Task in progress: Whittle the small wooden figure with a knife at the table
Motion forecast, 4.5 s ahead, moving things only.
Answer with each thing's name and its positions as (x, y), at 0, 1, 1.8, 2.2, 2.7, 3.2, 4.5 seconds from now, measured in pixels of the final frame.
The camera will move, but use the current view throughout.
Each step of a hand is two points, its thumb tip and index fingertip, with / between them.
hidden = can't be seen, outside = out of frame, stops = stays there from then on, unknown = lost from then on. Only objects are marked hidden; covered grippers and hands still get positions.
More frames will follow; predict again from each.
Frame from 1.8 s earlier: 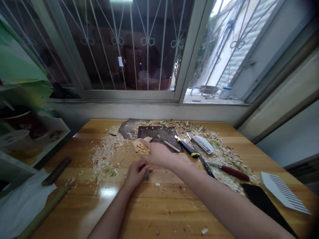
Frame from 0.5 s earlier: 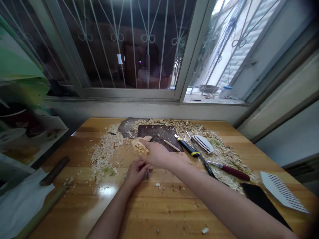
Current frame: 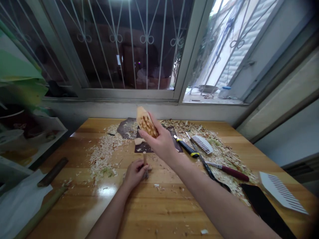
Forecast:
pale chipped wooden block (mallet): (147, 123) (166, 165) (165, 165) (166, 164) stops
small gray-brown wooden figure: (146, 175) (146, 174) (126, 172) (134, 179) (139, 173) (147, 164) hidden
small wooden-handled carving knife: (145, 161) (145, 161) (121, 159) (132, 162) (133, 163) (136, 159) (148, 162)
left hand: (148, 167)/(150, 168) (148, 167)/(150, 167) (120, 155)/(125, 156) (133, 159)/(137, 161) (133, 158)/(136, 162) (138, 164)/(137, 157) (149, 164)/(151, 170)
right hand: (140, 146)/(139, 132) (171, 155)/(153, 160) (163, 170)/(164, 159) (152, 161)/(149, 155) (138, 168)/(137, 171) (146, 160)/(147, 167) unknown

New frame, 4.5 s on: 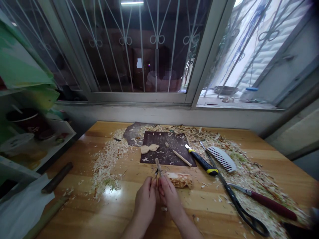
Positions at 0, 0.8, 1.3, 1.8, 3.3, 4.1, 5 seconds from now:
small gray-brown wooden figure: hidden (163, 176) (168, 188) (171, 181) (172, 180) (165, 179) (166, 180)
small wooden-handled carving knife: (155, 177) (152, 177) (152, 188) (163, 181) (151, 181) hidden (143, 180)
left hand: (155, 180)/(157, 187) (154, 181)/(151, 189) (151, 191)/(147, 198) (171, 184)/(167, 189) (156, 183)/(154, 173) (164, 180)/(159, 174) (136, 183)/(136, 184)

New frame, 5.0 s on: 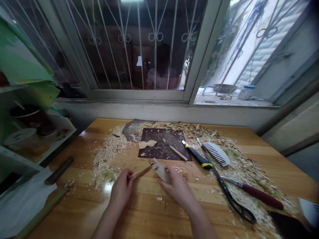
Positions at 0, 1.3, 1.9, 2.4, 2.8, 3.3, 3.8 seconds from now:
small gray-brown wooden figure: (162, 173) (150, 188) (151, 188) (150, 188) (151, 188) (153, 183) (153, 183)
small wooden-handled carving knife: (141, 173) (137, 168) (137, 169) (138, 169) (138, 169) (138, 168) (142, 164)
left hand: (134, 175)/(134, 177) (140, 158)/(142, 167) (135, 157)/(140, 171) (137, 158)/(141, 171) (136, 158)/(141, 172) (134, 153)/(139, 165) (140, 153)/(145, 166)
right hand: (162, 182)/(163, 169) (154, 197)/(152, 184) (153, 196)/(152, 183) (154, 196)/(152, 183) (153, 196)/(152, 183) (156, 189)/(153, 177) (155, 188)/(153, 177)

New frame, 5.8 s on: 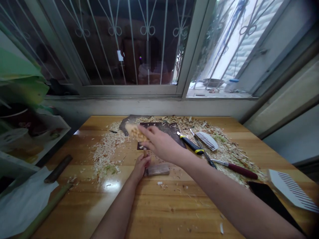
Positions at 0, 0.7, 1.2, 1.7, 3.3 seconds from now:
pale chipped wooden block (mallet): (137, 133) (141, 123) (139, 143) (146, 127) (153, 153)
small gray-brown wooden figure: (158, 170) (158, 170) (158, 170) (158, 170) (147, 161)
small wooden-handled carving knife: (146, 157) (146, 158) (146, 159) (146, 159) (140, 150)
left hand: (150, 157)/(148, 159) (151, 157)/(149, 160) (150, 158)/(150, 160) (151, 159)/(150, 161) (146, 149)/(142, 158)
right hand: (145, 143)/(140, 127) (147, 138)/(144, 121) (145, 148)/(139, 133) (149, 140)/(145, 126) (153, 157)/(154, 148)

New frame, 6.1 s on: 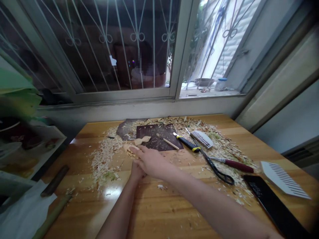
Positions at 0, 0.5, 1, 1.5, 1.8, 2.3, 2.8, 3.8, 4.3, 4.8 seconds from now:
pale chipped wooden block (mallet): (133, 151) (133, 134) (135, 147) (175, 155) stops
small gray-brown wooden figure: hidden (147, 166) (147, 166) (147, 166) (145, 158) (114, 144) (130, 144) (128, 144) (126, 142) (125, 142)
small wooden-handled carving knife: hidden hidden hidden (139, 155) (140, 155) (147, 142) (150, 143) (148, 144) stops
right hand: (135, 157)/(129, 145) (137, 150)/(131, 135) (139, 154)/(135, 141) (177, 158)/(174, 149) (152, 165)/(151, 150) (145, 146)/(147, 145) (148, 144)/(147, 144) (148, 143)/(148, 142) (147, 144)/(146, 146) (147, 144)/(150, 140)

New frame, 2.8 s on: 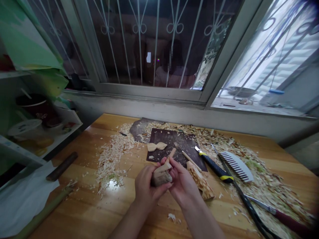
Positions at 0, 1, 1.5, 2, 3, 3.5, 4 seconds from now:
small gray-brown wooden figure: (162, 176) (160, 177) (157, 172) (153, 170) (144, 164) (144, 163) (143, 167)
small wooden-handled carving knife: (170, 157) (168, 159) (165, 159) (166, 158) (166, 165) hidden hidden
left hand: (171, 183)/(161, 167) (173, 187)/(163, 173) (170, 183)/(162, 169) (167, 181)/(158, 168) (161, 173)/(158, 168) (159, 172)/(156, 168) (164, 179)/(162, 168)
right hand: (168, 157)/(166, 157) (168, 157)/(168, 155) (166, 157)/(164, 159) (166, 157)/(169, 151) (168, 158)/(166, 173) unknown

